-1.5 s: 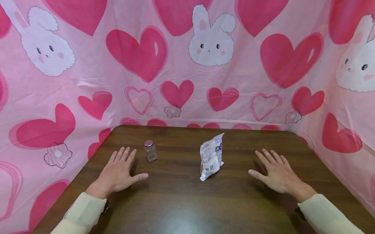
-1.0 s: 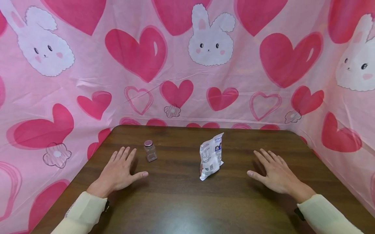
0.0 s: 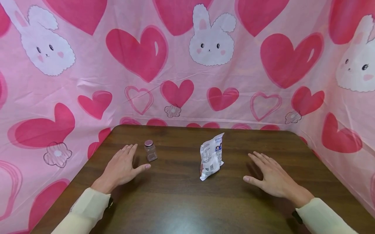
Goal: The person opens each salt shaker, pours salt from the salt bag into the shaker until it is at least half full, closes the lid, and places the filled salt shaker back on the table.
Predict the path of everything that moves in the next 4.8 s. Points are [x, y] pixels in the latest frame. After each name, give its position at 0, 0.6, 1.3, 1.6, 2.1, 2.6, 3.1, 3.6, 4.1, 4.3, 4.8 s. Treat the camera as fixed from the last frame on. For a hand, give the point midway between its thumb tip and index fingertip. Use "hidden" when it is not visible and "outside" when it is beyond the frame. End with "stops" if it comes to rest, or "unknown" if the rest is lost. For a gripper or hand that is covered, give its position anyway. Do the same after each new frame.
clear glass salt shaker: [151, 153] [151, 153] [151, 153] [151, 153] [151, 153] [151, 152] [153, 154] [157, 158] [160, 160] [162, 161] [166, 164]
round metal shaker lid: [149, 142] [149, 142] [149, 142] [149, 142] [149, 142] [148, 143] [150, 145] [155, 148] [158, 150] [160, 152] [165, 154]
left hand: [141, 156] [144, 153] [146, 151] [147, 150] [148, 150] [150, 152] [151, 155] [156, 158] [160, 160] [161, 162] [166, 165]
right hand: [248, 167] [246, 169] [244, 171] [242, 174] [241, 176] [241, 177] unknown

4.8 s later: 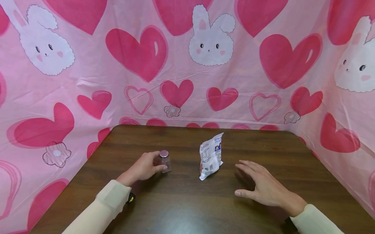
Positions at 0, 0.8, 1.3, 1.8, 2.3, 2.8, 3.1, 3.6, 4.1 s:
clear glass salt shaker: [166, 164] [171, 168] [174, 170] [176, 171] [179, 174] [181, 175] [183, 176] [186, 178] [189, 180]
round metal shaker lid: [164, 153] [170, 157] [173, 160] [175, 161] [178, 163] [180, 165] [182, 166] [185, 168] [188, 170]
left hand: [165, 164] [171, 168] [175, 171] [176, 173] [179, 176] [181, 178] [183, 179] [185, 181] [189, 184]

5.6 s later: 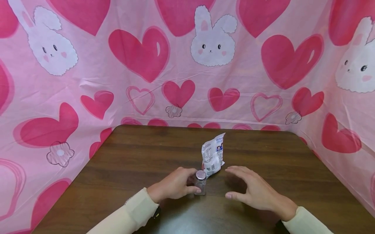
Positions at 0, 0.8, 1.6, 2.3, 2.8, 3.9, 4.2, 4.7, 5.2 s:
round metal shaker lid: [201, 175] [206, 177] [208, 177] [208, 177] [208, 177] [212, 178] [214, 179] stops
left hand: [201, 189] [207, 190] [209, 190] [209, 191] [208, 193] stops
right hand: [226, 185] [221, 181] [214, 180] [206, 182] [205, 181] [211, 182] stops

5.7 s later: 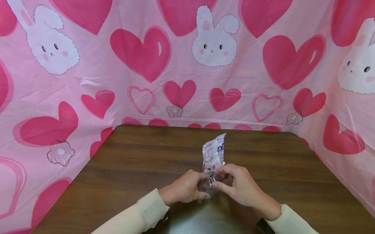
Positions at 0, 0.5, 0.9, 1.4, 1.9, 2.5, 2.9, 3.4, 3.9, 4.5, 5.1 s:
round metal shaker lid: [216, 179] [217, 180] [217, 179] [217, 179] [217, 179] [218, 179] [217, 179] [218, 179] [218, 179] [219, 177] [225, 173]
right hand: [214, 182] [214, 182] [213, 180] [215, 183] [215, 182] [214, 181] [214, 184] [215, 182] [215, 183] [216, 182] [221, 175]

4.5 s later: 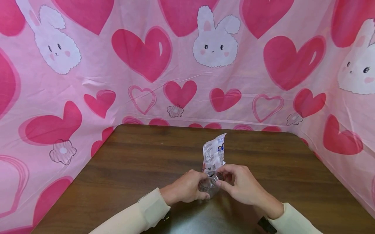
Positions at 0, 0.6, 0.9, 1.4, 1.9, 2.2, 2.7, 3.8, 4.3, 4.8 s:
round metal shaker lid: [219, 177] [225, 173] [227, 172] [229, 175] [231, 179] [231, 182] [233, 188] stops
right hand: [216, 181] [222, 175] [224, 174] [226, 178] [229, 182] [230, 186] [232, 193] [231, 195] stops

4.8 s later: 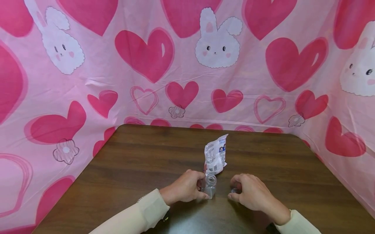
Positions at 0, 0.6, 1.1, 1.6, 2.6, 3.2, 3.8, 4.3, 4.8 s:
left hand: [207, 196] [208, 195] [207, 177] [206, 161] [210, 149] [212, 148] [213, 149] stops
right hand: [230, 195] [229, 193] [228, 184] [228, 174] [227, 163] [224, 162] [223, 165] [227, 165] [229, 164]

